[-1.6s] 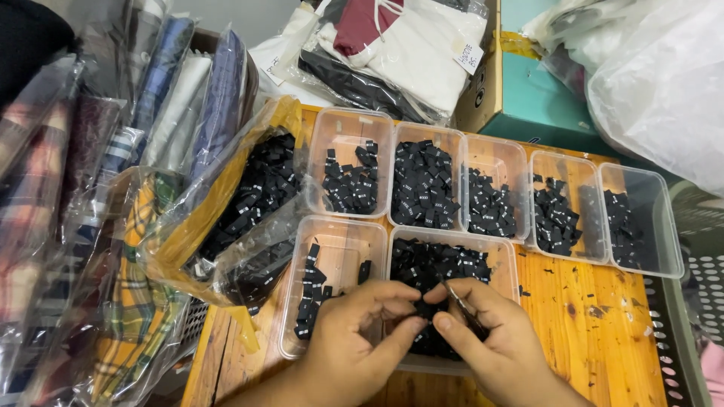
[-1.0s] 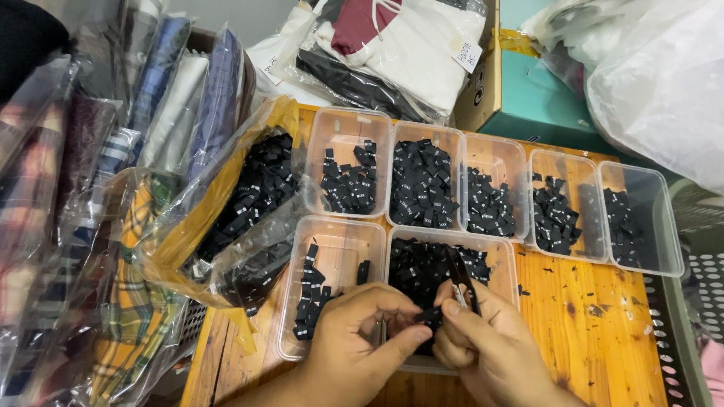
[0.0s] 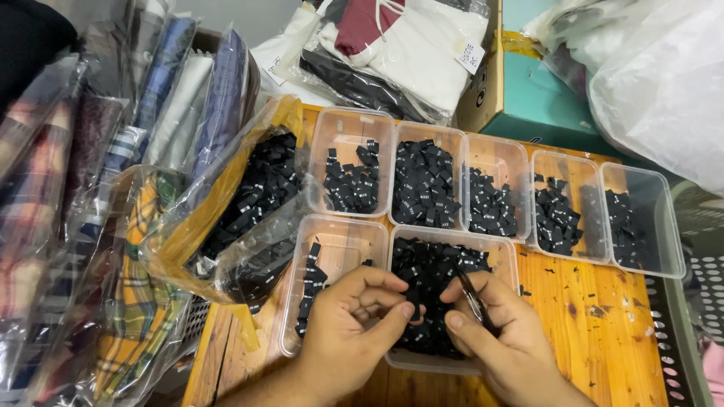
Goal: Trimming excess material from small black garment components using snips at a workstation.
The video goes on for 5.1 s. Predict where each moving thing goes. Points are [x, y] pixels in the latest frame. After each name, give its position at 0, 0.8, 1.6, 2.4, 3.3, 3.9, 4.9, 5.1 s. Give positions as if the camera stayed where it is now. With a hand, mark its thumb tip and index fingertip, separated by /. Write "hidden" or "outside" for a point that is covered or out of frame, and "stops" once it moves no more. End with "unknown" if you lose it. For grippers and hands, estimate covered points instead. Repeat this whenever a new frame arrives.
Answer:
metal thread snips with black blades: [473, 298] [468, 308] [438, 306] [432, 310] stops
small black fabric label: [413, 300] [427, 320] [405, 289] [400, 290] stops
left hand: [411, 305]/[408, 290] [426, 329]/[416, 319] [397, 296]/[400, 289] [393, 299]/[397, 293] [393, 300]/[400, 296] [395, 299]/[399, 295] [397, 302]/[402, 298] [399, 304]/[403, 299]
right hand: [451, 315]/[447, 301] [436, 320]/[439, 322] [439, 319]/[421, 298] [431, 330]/[424, 297] stops

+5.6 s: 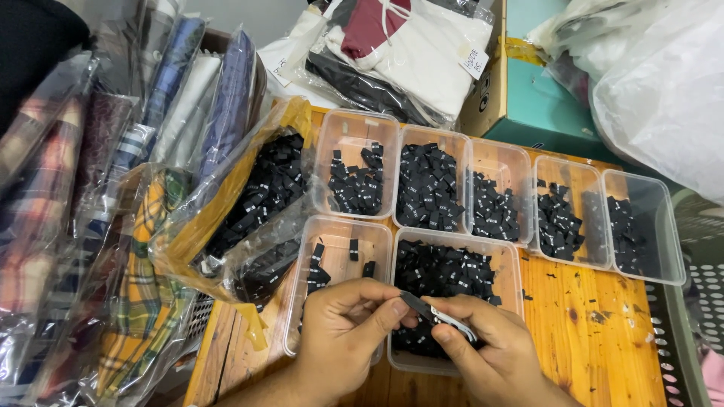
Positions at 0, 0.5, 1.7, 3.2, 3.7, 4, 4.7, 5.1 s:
metal thread snips with black blades: [440, 317] [440, 317] [439, 316] [441, 317] [495, 257] [518, 259] [445, 316] [426, 324]
small black fabric label: [406, 297] [406, 299] [406, 298] [409, 298] [388, 271] hidden hidden hidden
left hand: [404, 305]/[406, 301] [405, 309]/[408, 302] [403, 307]/[406, 302] [407, 309]/[408, 304] [378, 278]/[393, 261] [365, 284]/[369, 258] [387, 279]/[399, 266] [388, 279]/[399, 269]
right hand: [437, 331]/[430, 304] [438, 333]/[429, 305] [438, 332]/[430, 304] [438, 329]/[428, 304] [496, 272]/[483, 251] [501, 266]/[504, 225] [446, 348]/[452, 323] [441, 336]/[447, 325]

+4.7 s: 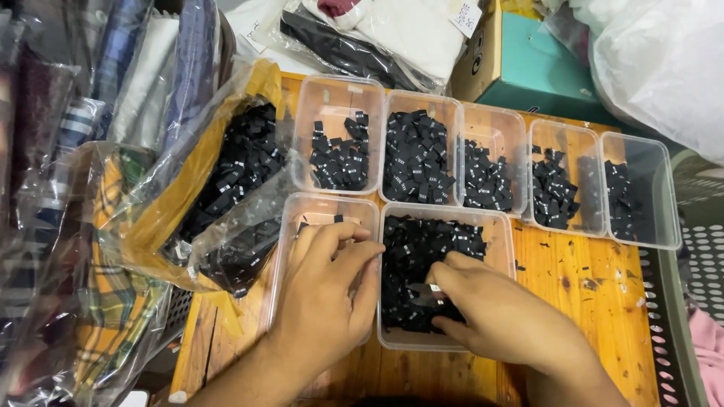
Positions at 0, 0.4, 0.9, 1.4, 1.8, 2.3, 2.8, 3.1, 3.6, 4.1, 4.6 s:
metal thread snips with black blades: [434, 293] [415, 301] [476, 265] [478, 280] [478, 283] [484, 270] [486, 268] [488, 267] [489, 272] [490, 275] [496, 291]
small black fabric label: hidden hidden [432, 282] [430, 291] [425, 291] [433, 272] [433, 273] [435, 272] [427, 286] [425, 284] [421, 294]
left hand: [370, 260]/[382, 246] [370, 260]/[382, 248] [411, 293]/[430, 279] [427, 297]/[430, 291] [423, 298]/[420, 283] [300, 238]/[317, 231] [267, 248]/[311, 238] [271, 249]/[316, 239] [415, 300]/[425, 286] [413, 293]/[426, 289] [411, 301]/[406, 294]
right hand: [437, 325]/[442, 299] [431, 312]/[437, 301] [437, 282]/[474, 281] [436, 291]/[477, 293] [434, 292]/[472, 297] [441, 277]/[480, 286] [443, 278]/[480, 281] [441, 279]/[479, 281] [436, 289]/[478, 289] [441, 291]/[477, 290] [440, 301]/[486, 301]

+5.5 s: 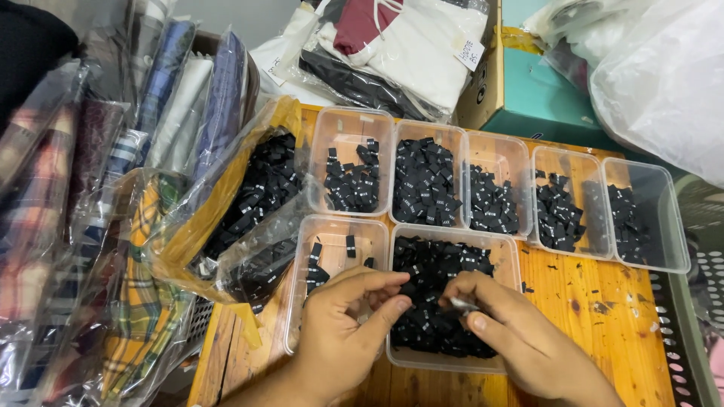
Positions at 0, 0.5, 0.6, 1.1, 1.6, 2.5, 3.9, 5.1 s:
metal thread snips with black blades: [462, 305] [450, 309] [448, 305] [444, 299] [441, 303] [442, 307] stops
small black fabric label: [407, 288] [393, 283] [387, 283] [399, 288] [403, 297] [404, 301] stops
left hand: [406, 300]/[409, 279] [393, 291]/[393, 280] [386, 291]/[387, 285] [391, 295]/[396, 284] [399, 302]/[404, 295] [403, 302]/[405, 303] [405, 305]/[409, 306] [406, 307]/[411, 305]
right hand: [471, 314]/[445, 305] [456, 324]/[440, 303] [456, 321]/[439, 298] [449, 318]/[438, 289] [446, 322]/[434, 292] [446, 325]/[432, 296] stops

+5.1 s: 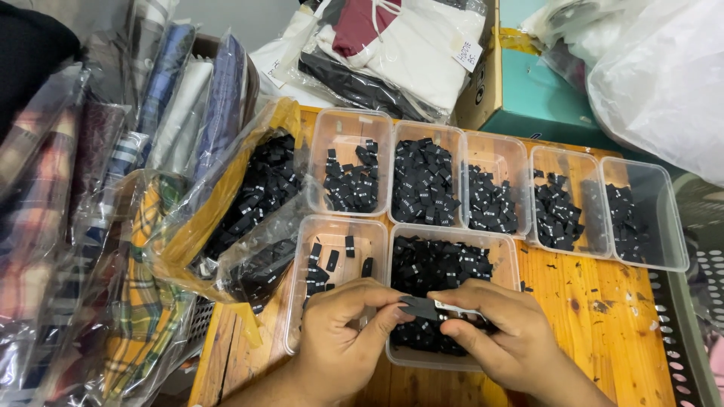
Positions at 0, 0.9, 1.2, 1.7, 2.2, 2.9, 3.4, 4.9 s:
metal thread snips with black blades: [442, 309] [441, 309] [441, 311] [441, 312] [454, 296] [472, 282] [475, 301] [487, 250]
small black fabric label: [405, 303] [405, 303] [405, 305] [405, 307] [415, 300] [434, 277] [431, 282] hidden
left hand: [404, 305]/[409, 303] [406, 305]/[412, 311] [407, 306]/[415, 313] [408, 308]/[414, 317] [410, 306]/[416, 298] [398, 315]/[428, 278] [418, 347]/[439, 286] [378, 296]/[390, 264]
right hand: [444, 327]/[435, 296] [443, 325]/[434, 295] [444, 324]/[435, 298] [443, 328]/[433, 299] [455, 314]/[445, 285] [476, 293]/[462, 269] [462, 314]/[451, 304] [488, 259]/[462, 239]

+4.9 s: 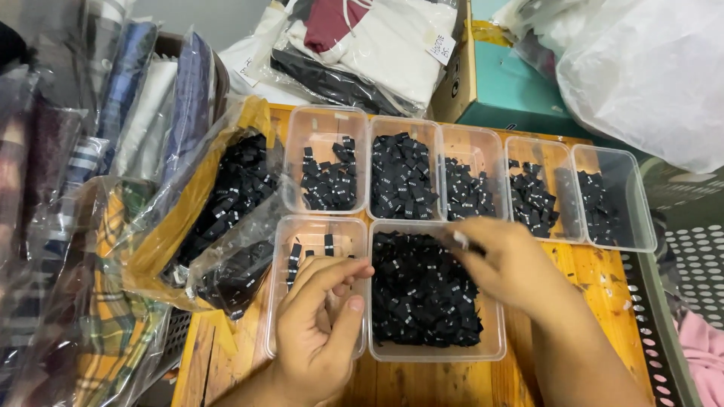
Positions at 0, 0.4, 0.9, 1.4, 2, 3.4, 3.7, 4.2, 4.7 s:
metal thread snips with black blades: [465, 242] [443, 304] [480, 299] [465, 300] [462, 295] [421, 295] [415, 303] [413, 307] [410, 306]
small black fabric label: hidden hidden [433, 309] [416, 320] [411, 317] [379, 282] [378, 287] stops
left hand: [354, 295]/[365, 261] [358, 295]/[374, 271] [402, 320]/[412, 284] [407, 322]/[408, 314] [401, 327]/[405, 316] [375, 288]/[379, 282] [375, 292]/[379, 291] stops
right hand: [466, 251]/[440, 232] [455, 312]/[432, 290] [439, 313]/[434, 309] [424, 325]/[422, 322] [418, 316]/[422, 319] [429, 303]/[410, 294] [414, 315]/[401, 301] [410, 320]/[391, 299] [407, 320]/[387, 296]

